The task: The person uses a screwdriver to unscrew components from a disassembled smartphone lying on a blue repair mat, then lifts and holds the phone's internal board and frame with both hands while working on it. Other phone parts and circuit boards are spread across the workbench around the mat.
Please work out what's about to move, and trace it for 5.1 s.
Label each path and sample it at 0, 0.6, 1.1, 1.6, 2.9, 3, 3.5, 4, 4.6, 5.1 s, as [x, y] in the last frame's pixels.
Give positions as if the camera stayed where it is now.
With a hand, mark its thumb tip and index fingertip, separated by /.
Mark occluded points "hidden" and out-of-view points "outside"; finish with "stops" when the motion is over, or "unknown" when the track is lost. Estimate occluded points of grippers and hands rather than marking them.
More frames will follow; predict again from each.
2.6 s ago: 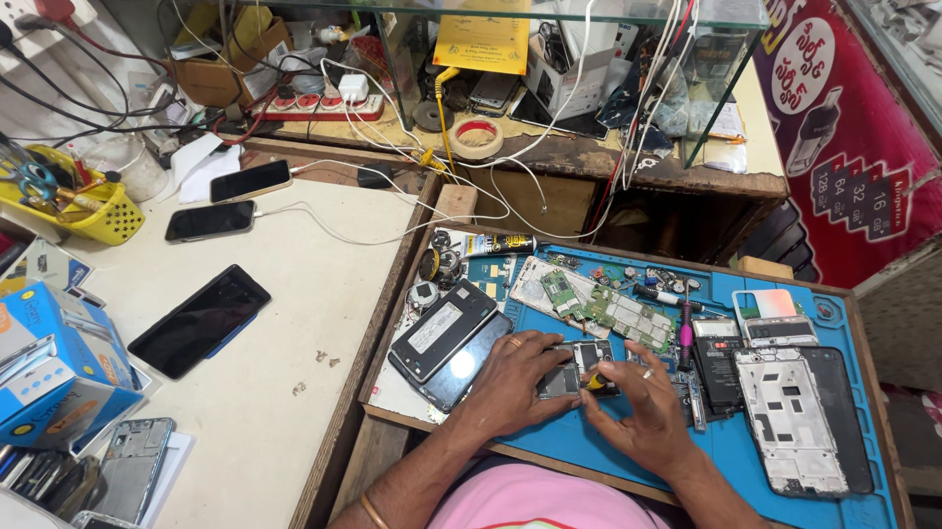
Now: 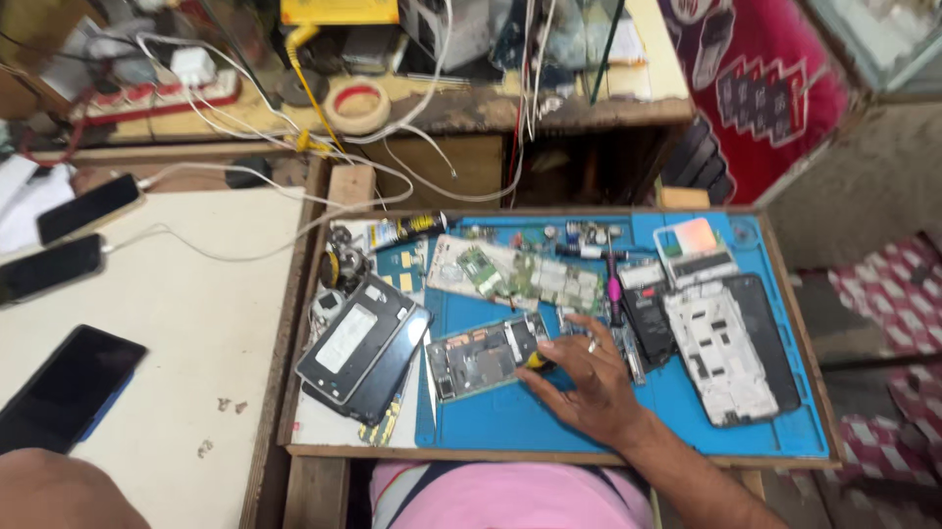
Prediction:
yellow-handled screwdriver: [537, 359] [535, 359] [538, 346] [536, 346] [544, 335] [542, 335] [529, 352] stops
opened smartphone with exposed internals: [484, 359] [484, 359] [497, 353] stops
right hand: [523, 375]/[543, 344] [525, 374]/[543, 342] [538, 374]/[552, 323] [534, 372]/[551, 320] [534, 362]/[558, 308] [534, 363]/[557, 309] [523, 368]/[541, 340] [521, 372]/[539, 344] stops

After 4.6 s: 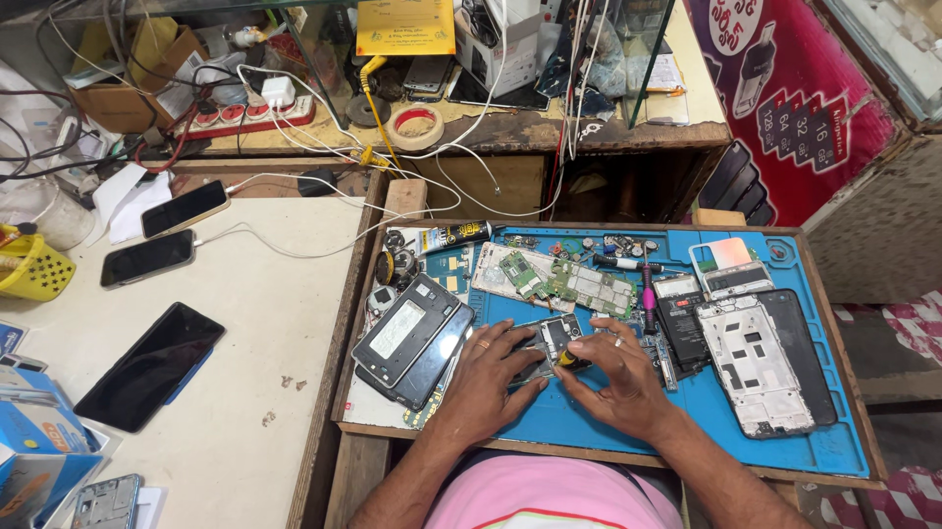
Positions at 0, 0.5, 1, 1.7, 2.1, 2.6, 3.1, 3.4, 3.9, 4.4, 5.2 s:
right hand: [559, 375]/[575, 347] [559, 375]/[573, 346] [557, 377]/[570, 350] [560, 376]/[574, 346] [557, 374]/[578, 341] [561, 375]/[573, 350] [558, 375]/[578, 347] [560, 375]/[583, 346] [559, 371]/[581, 343] [557, 376]/[578, 347] [565, 364]/[590, 320]

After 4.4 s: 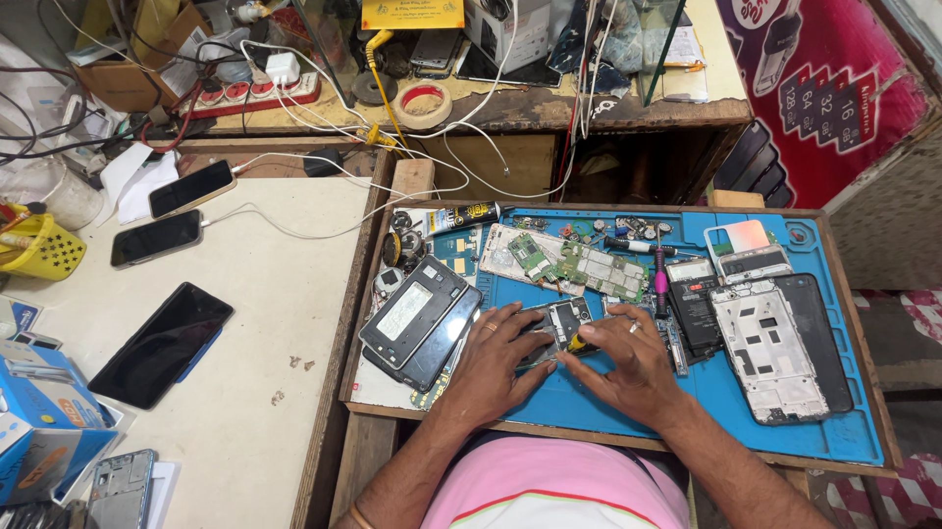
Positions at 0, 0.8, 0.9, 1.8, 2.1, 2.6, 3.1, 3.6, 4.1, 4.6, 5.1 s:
yellow-handled screwdriver: [577, 341] [586, 328] [587, 326] [589, 324] [588, 324] [590, 322] [593, 321] [590, 323] [586, 327] [597, 320] [617, 311]
left hand: [551, 368]/[547, 340] [550, 368]/[547, 339] [550, 368]/[547, 339] [550, 370]/[547, 339] [550, 369]/[547, 340] [550, 369]/[547, 340] [549, 370]/[546, 339] [549, 370]/[547, 341] [549, 370]/[547, 341] [552, 372]/[549, 344] [562, 388]/[554, 375]
right hand: [566, 360]/[588, 330] [574, 348]/[600, 304] [575, 348]/[603, 301] [574, 349]/[604, 299] [574, 349]/[606, 299] [575, 346]/[608, 299] [577, 346]/[612, 296] [575, 348]/[609, 299] [572, 349]/[602, 302] [578, 348]/[618, 291] [596, 338]/[641, 282]

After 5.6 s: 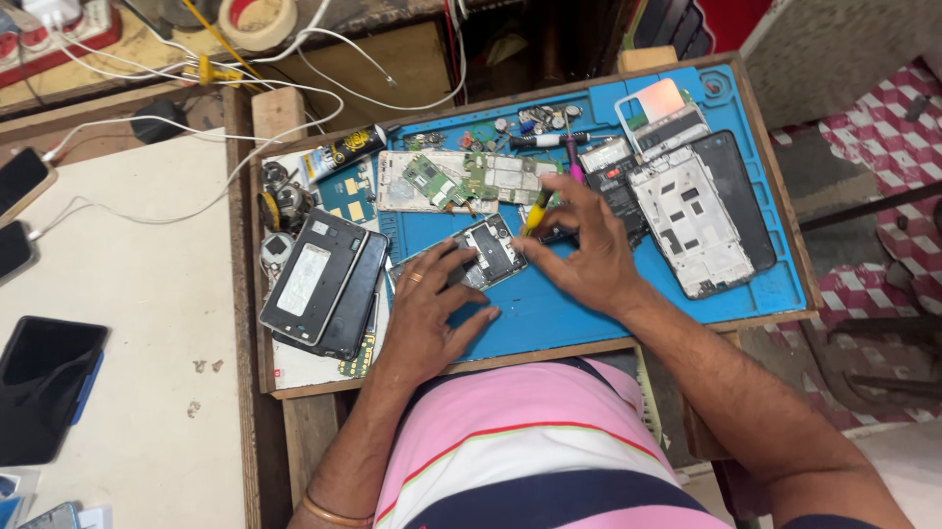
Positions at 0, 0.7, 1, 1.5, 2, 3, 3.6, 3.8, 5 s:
yellow-handled screwdriver: [536, 215] [536, 215] [529, 222] [528, 224] [519, 245] [517, 240] [522, 239] [517, 249] [518, 235]
left hand: [492, 315]/[480, 302] [480, 296]/[455, 241] [482, 297]/[456, 243] [482, 297]/[456, 243] [480, 298]/[456, 242] [479, 298]/[446, 234] [480, 298]/[446, 235] stops
right hand: [521, 247]/[548, 179] [519, 249]/[551, 177] [515, 256]/[539, 186] [514, 257]/[537, 190] [510, 273]/[525, 231] [509, 268]/[524, 223] [511, 268]/[526, 216] [516, 269]/[525, 225] [514, 261]/[519, 207]

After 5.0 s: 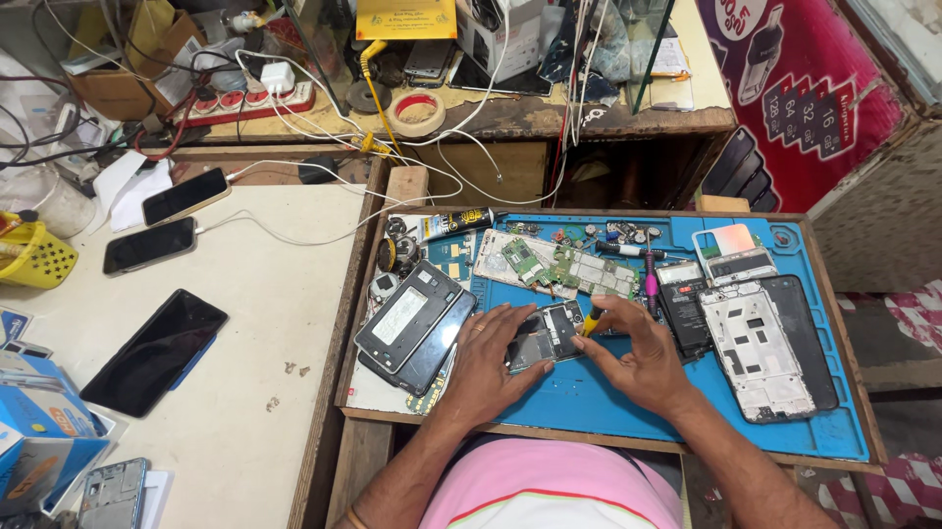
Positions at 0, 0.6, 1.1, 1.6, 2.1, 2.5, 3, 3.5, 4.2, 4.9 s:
right hand: [580, 346]/[597, 298] [580, 344]/[603, 297] [580, 347]/[610, 302] [583, 352]/[602, 310] [583, 353]/[596, 314] [580, 352]/[604, 316] [582, 347]/[615, 312] [585, 352]/[611, 313] [582, 354]/[602, 315] [582, 356]/[600, 320]

